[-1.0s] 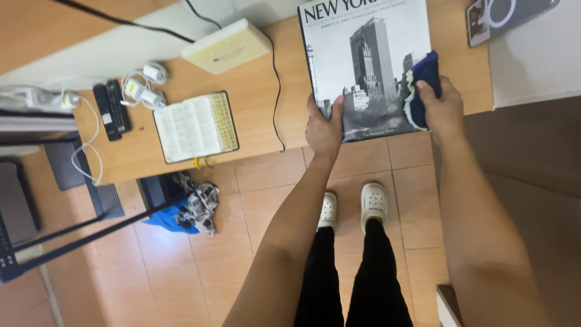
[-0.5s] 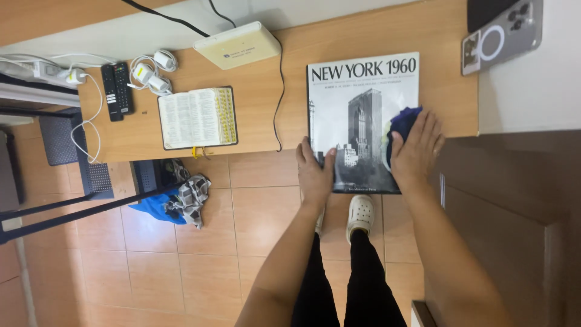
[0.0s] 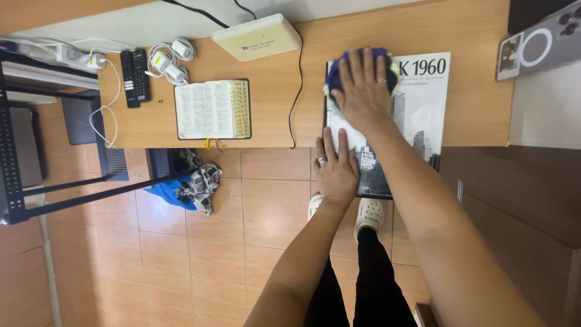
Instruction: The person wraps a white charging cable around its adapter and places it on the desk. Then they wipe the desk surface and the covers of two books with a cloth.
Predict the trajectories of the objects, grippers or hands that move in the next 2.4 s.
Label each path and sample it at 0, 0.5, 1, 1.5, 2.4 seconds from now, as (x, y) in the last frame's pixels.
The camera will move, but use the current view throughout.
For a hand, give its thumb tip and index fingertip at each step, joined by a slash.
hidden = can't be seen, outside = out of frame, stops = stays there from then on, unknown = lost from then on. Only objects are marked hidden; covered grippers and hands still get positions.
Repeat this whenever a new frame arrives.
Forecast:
New York 1960 hardcover book: (390, 125) (382, 128) (370, 182) (393, 99) (377, 114)
dark blue cleaning cloth: (361, 74) (425, 152) (414, 212) (422, 155) (467, 113)
left hand: (352, 153)/(340, 130) (344, 146)/(317, 145) (335, 206)/(329, 181) (333, 149)/(329, 127) (392, 158)/(428, 77)
right hand: (331, 88)/(342, 57) (419, 152)/(428, 148) (404, 217)/(415, 189) (420, 145)/(426, 132) (442, 131)/(478, 90)

